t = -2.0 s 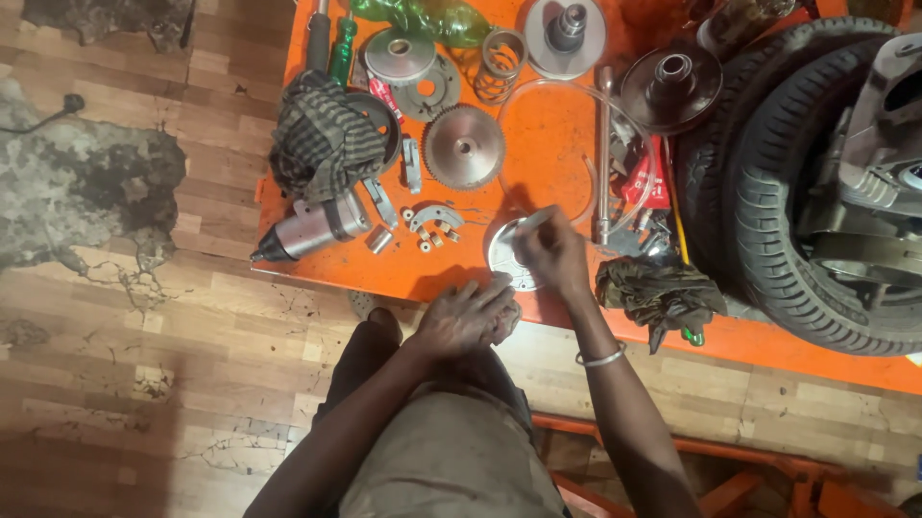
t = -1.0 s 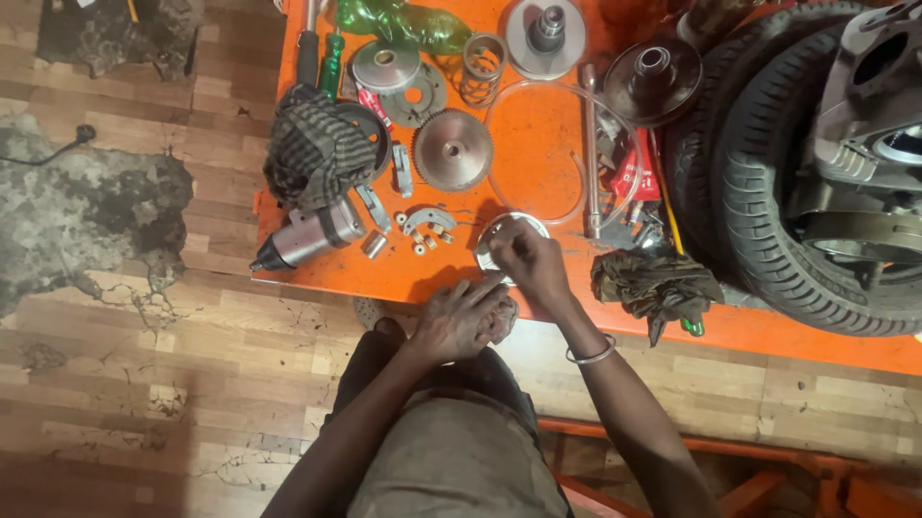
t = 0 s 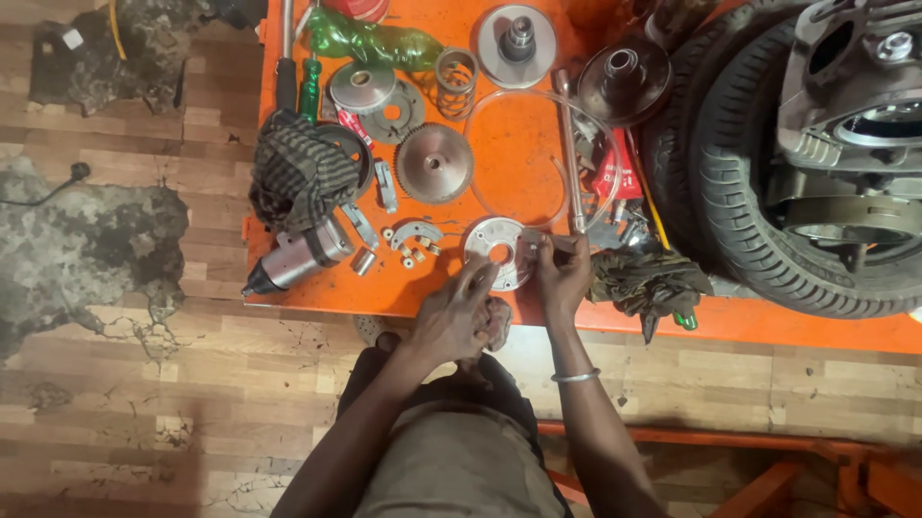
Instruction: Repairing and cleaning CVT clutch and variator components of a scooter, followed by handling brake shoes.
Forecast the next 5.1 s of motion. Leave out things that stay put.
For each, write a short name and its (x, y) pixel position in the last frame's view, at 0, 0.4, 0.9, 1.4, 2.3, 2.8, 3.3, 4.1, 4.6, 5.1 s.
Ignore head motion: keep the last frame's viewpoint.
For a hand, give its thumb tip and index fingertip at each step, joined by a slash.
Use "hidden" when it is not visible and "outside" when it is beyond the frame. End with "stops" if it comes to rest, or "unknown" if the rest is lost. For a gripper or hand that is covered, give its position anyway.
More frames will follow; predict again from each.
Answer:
round silver clutch plate: (498, 252) (498, 252) (498, 252) (498, 252) (498, 252) (484, 252) (468, 252) (424, 298) (411, 269) (399, 284)
small sandpaper strip: (547, 240) (553, 237) (537, 229) (553, 237) hidden hidden hidden hidden (455, 285) (455, 285)
reddish-brown rag: (494, 322) (496, 322) (496, 322) (496, 324) (538, 288) (505, 274) (480, 288) (485, 275) (435, 254) (444, 265)
left hand: (488, 329)/(492, 261) (493, 321)/(501, 251) (492, 326)/(499, 256) (493, 322)/(500, 253) (510, 286)/(527, 285) (496, 279)/(481, 256) (433, 218)/(482, 241) (403, 246)/(466, 241) (414, 225)/(467, 221) (412, 231)/(473, 221)
right hand: (542, 237)/(553, 243) (540, 233)/(549, 239) (535, 231)/(545, 232) (545, 230)/(554, 230) (549, 271)/(553, 245) (503, 266)/(505, 226) (494, 272)/(489, 240) (469, 279)/(470, 252) (451, 263)/(445, 244) (455, 296)/(458, 265)

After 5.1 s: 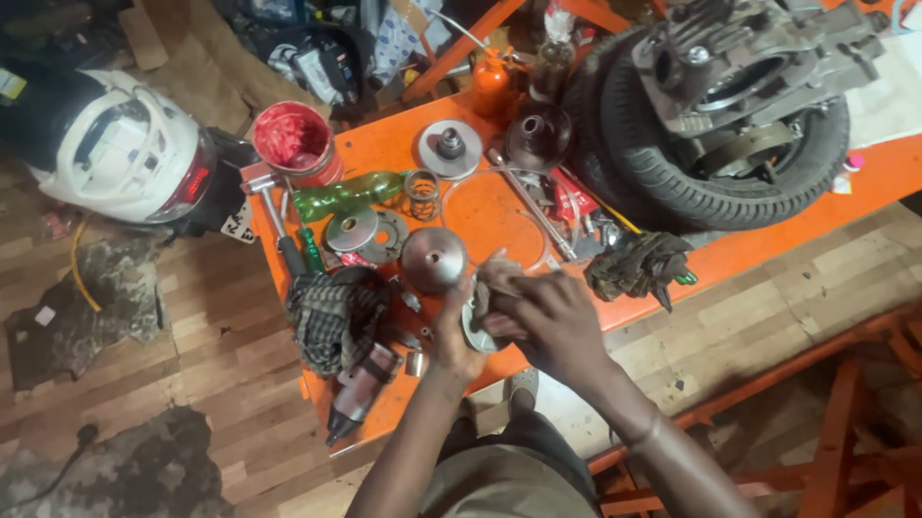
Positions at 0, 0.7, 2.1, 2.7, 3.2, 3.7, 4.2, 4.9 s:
round silver clutch plate: (477, 322) (498, 282) hidden (495, 317) stops
reddish-brown rag: (500, 295) (475, 333) (514, 393) (582, 339) (549, 317) (513, 221) (516, 260) (516, 260)
dark checkered cloth: (336, 317) (336, 317) (336, 317) (309, 327) (158, 323) outside outside outside
left hand: (462, 282)/(499, 257) (461, 309)/(491, 288) (460, 292)/(468, 261) (416, 314)/(383, 281) (138, 341)/(110, 357) outside outside outside
right hand: (518, 316)/(512, 288) (501, 357)/(506, 324) (532, 376)/(514, 369) (587, 326)/(583, 312) (548, 305)/(535, 293) (507, 222)/(504, 195) (377, 269)/(346, 244) (381, 330)/(376, 317)

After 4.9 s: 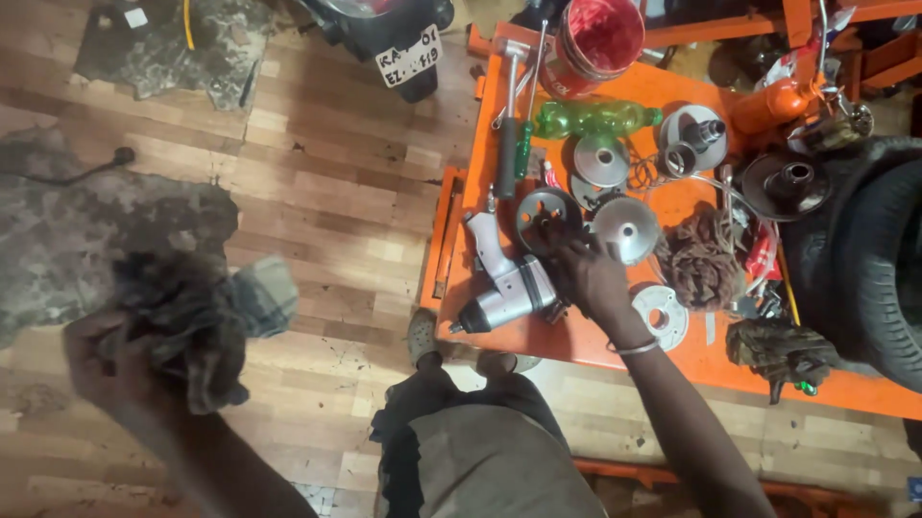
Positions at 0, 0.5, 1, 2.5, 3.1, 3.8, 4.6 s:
reddish-brown rag: (702, 259) (702, 259) (702, 259) (681, 224) (639, 221) stops
dark checkered cloth: (194, 319) (535, 354) (535, 338) (458, 237) stops
dark pulley half with hub: (787, 184) (787, 184) (787, 184) (787, 184) (787, 184) (774, 138) (793, 148)
left hand: (144, 344)/(125, 329) (541, 392)/(520, 339) (493, 416)/(483, 387) (567, 396)/(568, 377) (564, 388)/(566, 369) (559, 384)/(559, 367) (498, 393)/(484, 396)
right hand: (555, 266)/(555, 252) (556, 335)/(551, 297) (539, 373)/(529, 345) (739, 241)/(750, 223) (715, 253)/(717, 240) (727, 143)/(749, 149) (809, 175)/(821, 166)

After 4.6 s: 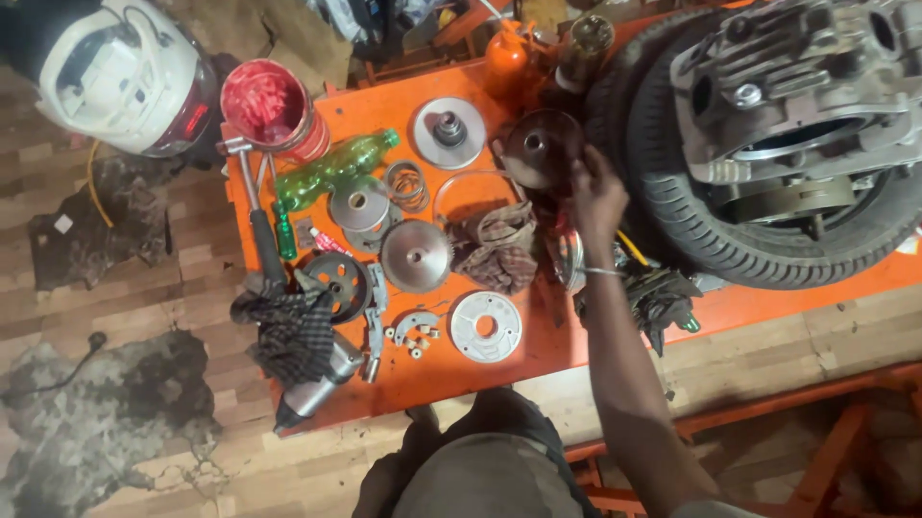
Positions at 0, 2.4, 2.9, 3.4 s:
dark pulley half with hub: (542, 150) hidden (536, 178) (536, 178)
right hand: (579, 164)/(590, 150) (597, 455)/(604, 449) (588, 394)/(593, 380) (615, 370)/(617, 349)

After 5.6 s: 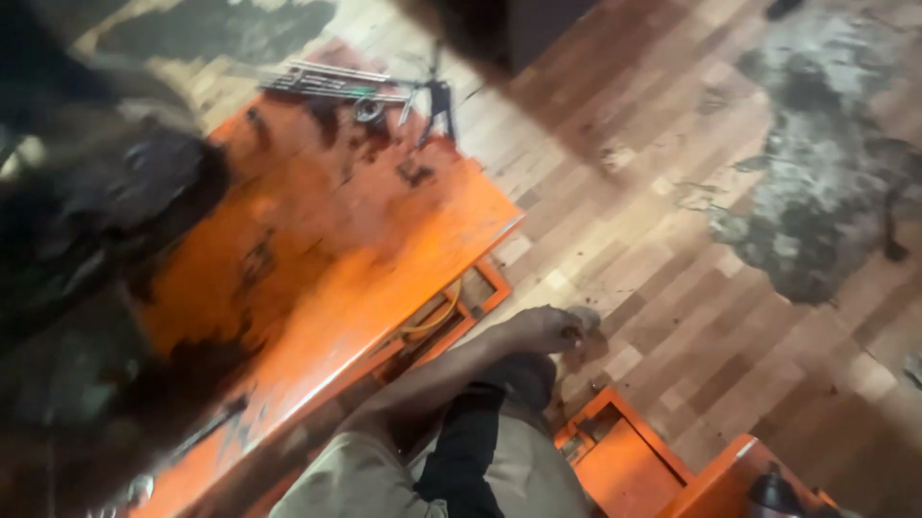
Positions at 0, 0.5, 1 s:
left hand: (573, 347)/(581, 337) (549, 290)/(555, 286) (520, 249)/(522, 247)

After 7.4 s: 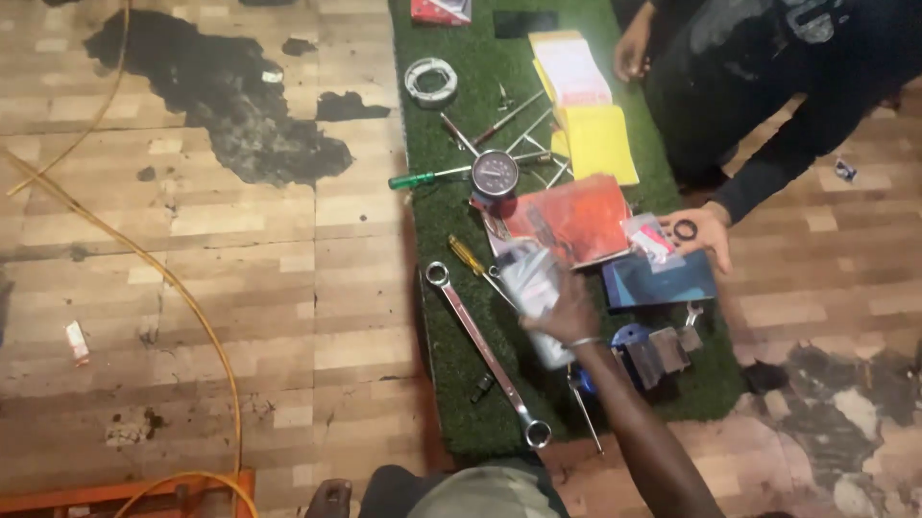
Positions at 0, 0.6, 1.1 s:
grey plastic oil bottle: (536, 295) (563, 300) (521, 314)
large ring spanner: (487, 354) (487, 354) (457, 344)
left hand: (353, 484)/(349, 490) (370, 449)/(367, 448) (440, 372)/(418, 353)
right hand: (526, 323)/(565, 252) (524, 317)/(604, 299) (536, 353)/(570, 323)

